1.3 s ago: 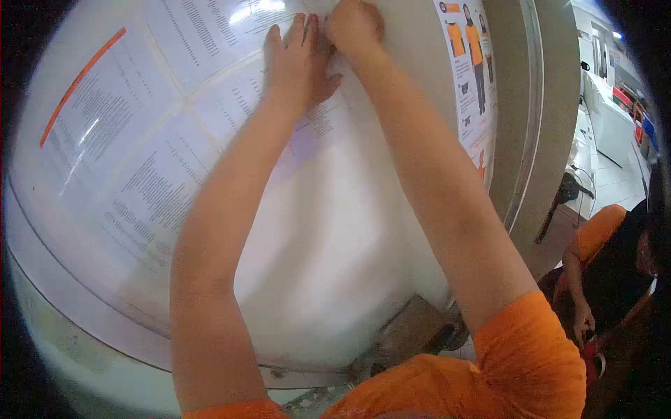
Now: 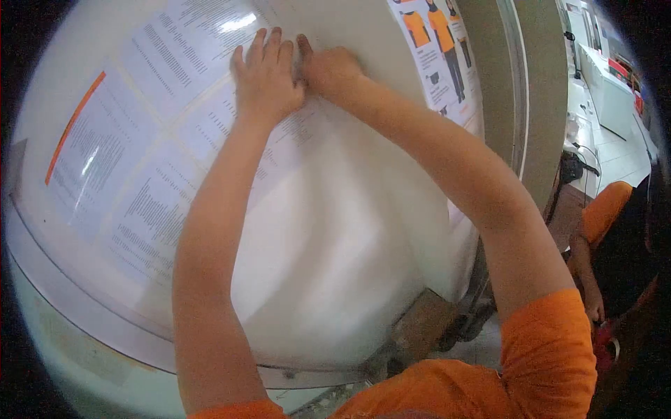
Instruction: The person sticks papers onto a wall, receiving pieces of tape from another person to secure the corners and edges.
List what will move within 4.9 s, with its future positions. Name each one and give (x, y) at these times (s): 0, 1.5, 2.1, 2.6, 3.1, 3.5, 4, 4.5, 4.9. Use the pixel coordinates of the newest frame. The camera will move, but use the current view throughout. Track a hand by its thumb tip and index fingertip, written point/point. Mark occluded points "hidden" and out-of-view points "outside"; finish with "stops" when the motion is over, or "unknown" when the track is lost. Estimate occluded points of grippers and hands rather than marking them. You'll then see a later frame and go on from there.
clear tape piece: hidden hidden (567, 290) (461, 301) (369, 313) (345, 318) (290, 245) (234, 216) (231, 216)
left hand: (296, 73)/(292, 37) (519, 330)/(526, 315) (460, 319)/(460, 305) (296, 222)/(290, 205) (353, 302)/(369, 296) (340, 318)/(329, 296) (272, 239)/(241, 216) (261, 236)/(244, 215) (260, 236)/(247, 217)
right hand: (313, 75)/(306, 39) (574, 317)/(581, 312) (578, 285)/(581, 282) (467, 307)/(469, 298) (374, 317)/(374, 300) (352, 322)/(358, 316) (291, 248)/(298, 247) (235, 216)/(243, 215) (232, 217)/(249, 220)

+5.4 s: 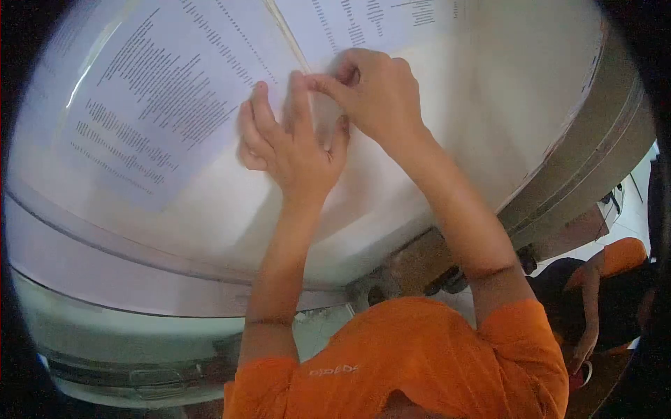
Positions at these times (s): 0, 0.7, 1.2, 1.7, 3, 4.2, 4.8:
clear tape piece: hidden hidden hidden hidden (488, 288) (346, 204) (325, 72)
left hand: (343, 117)/(302, 79) (343, 96)/(294, 72) (382, 168)/(348, 136) (397, 269)/(384, 243) (483, 295)/(483, 255) (324, 204)/(346, 180) (315, 109)/(293, 118)
right hand: (311, 84)/(340, 87) (416, 155)/(440, 145) (487, 315)/(493, 312) (536, 312)/(538, 311) (492, 303)/(495, 298) (350, 198)/(365, 200) (330, 73)/(343, 56)

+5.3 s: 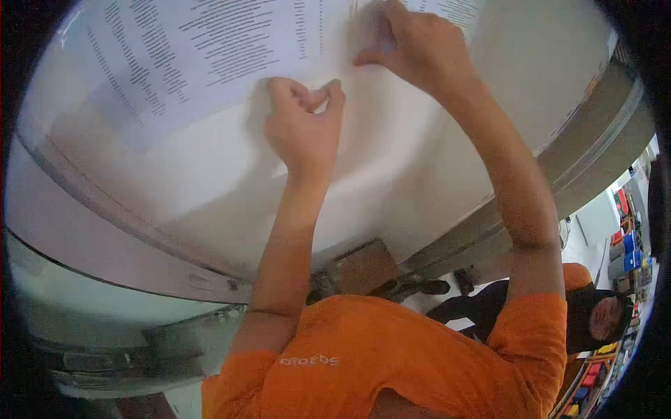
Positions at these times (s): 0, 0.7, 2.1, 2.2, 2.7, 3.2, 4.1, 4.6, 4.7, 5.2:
clear tape piece: hidden hidden (445, 311) (439, 306) (403, 296) (380, 288) outside outside outside outside
left hand: (334, 86)/(304, 93) (346, 132)/(352, 77) (444, 303)/(442, 297) (436, 304)/(436, 294) (396, 287)/(395, 283) (366, 275)/(367, 265) outside outside stops
right hand: (366, 45)/(387, 34) (424, 234)/(433, 230) (452, 321)/(453, 313) (446, 316)/(446, 307) (418, 311)/(413, 303) (396, 303)/(388, 290) outside outside outside outside

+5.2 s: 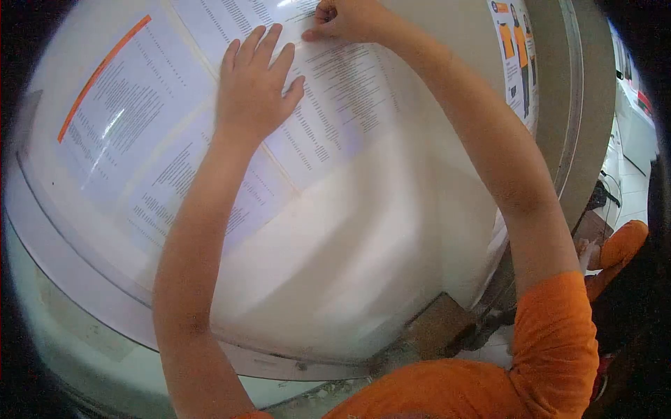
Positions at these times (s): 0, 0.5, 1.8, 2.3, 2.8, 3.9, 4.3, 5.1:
printed paper sheet: (581, 387) (581, 387) (581, 387) (581, 387) (585, 329) (483, 292) (432, 320) (393, 286)
printed paper sheet: hidden hidden hidden hidden hidden (539, 325) (473, 317) (451, 331)
left hand: (297, 75)/(292, 45) (296, 74)/(310, 32) unknown

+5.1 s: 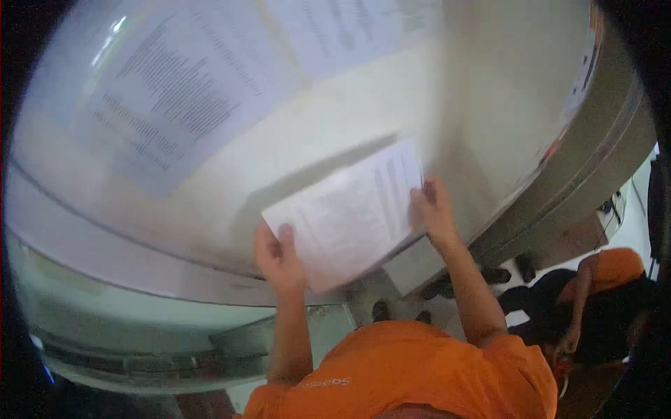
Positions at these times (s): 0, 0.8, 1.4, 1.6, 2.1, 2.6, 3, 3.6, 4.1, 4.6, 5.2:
printed paper sheet: (344, 215) (273, 196) (323, 250) (320, 213) (300, 198) (295, 197) (299, 191) (300, 187) (315, 171) (310, 166) (317, 159)
left hand: (287, 226)/(281, 220) (213, 213)/(200, 211) (329, 240)/(314, 216) (270, 231)/(263, 223) (252, 216)/(218, 207) (256, 210)/(221, 202) (256, 206)/(222, 198) (263, 205)/(226, 197) (329, 152)/(271, 146) (331, 142)/(280, 133) (329, 136)/(284, 126)
right hand: (414, 191)/(415, 189) (356, 146)/(362, 134) (363, 213)/(344, 201) (408, 171)/(437, 140) (358, 137)/(368, 120) (354, 136)/(371, 109) (356, 133)/(375, 108) (355, 133)/(371, 109) (351, 132)/(385, 106) (367, 136)/(389, 118) (463, 258)/(468, 253)

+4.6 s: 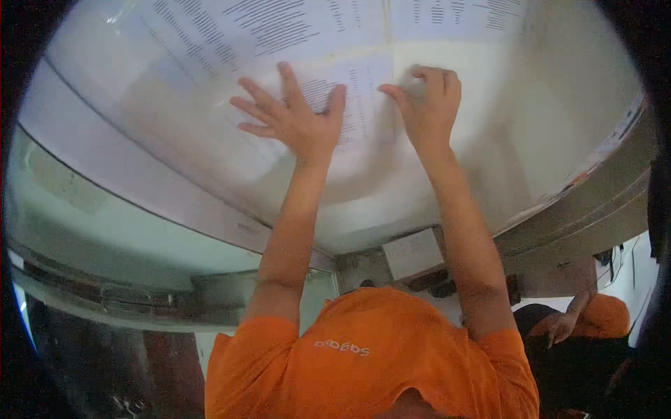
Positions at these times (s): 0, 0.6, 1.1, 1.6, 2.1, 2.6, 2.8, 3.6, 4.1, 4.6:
printed paper sheet: (309, 105) (327, 106) (328, 94) (319, 104) (310, 115) (310, 108) (307, 107) (315, 103) (323, 107) (330, 98)
clear tape piece: hidden hidden (549, 338) (535, 346) (473, 251) (381, 55) (378, 50) (390, 47) hidden hidden
left hand: (341, 87)/(283, 60) (340, 80)/(291, 55) (342, 84)/(290, 56) (343, 82)/(288, 58) (336, 79)/(290, 56) (349, 83)/(303, 57) (347, 84)/(301, 58) (346, 83)/(300, 57) (343, 79)/(293, 55) (338, 78)/(274, 69)
right hand: (385, 88)/(415, 74) (461, 262)/(467, 258) (552, 347)/(552, 352) (535, 352)/(531, 351) (472, 261)/(472, 259) (385, 59)/(385, 58) (384, 47)/(387, 49) (388, 55)/(433, 70) (412, 89)/(446, 97) (548, 322)/(546, 327)

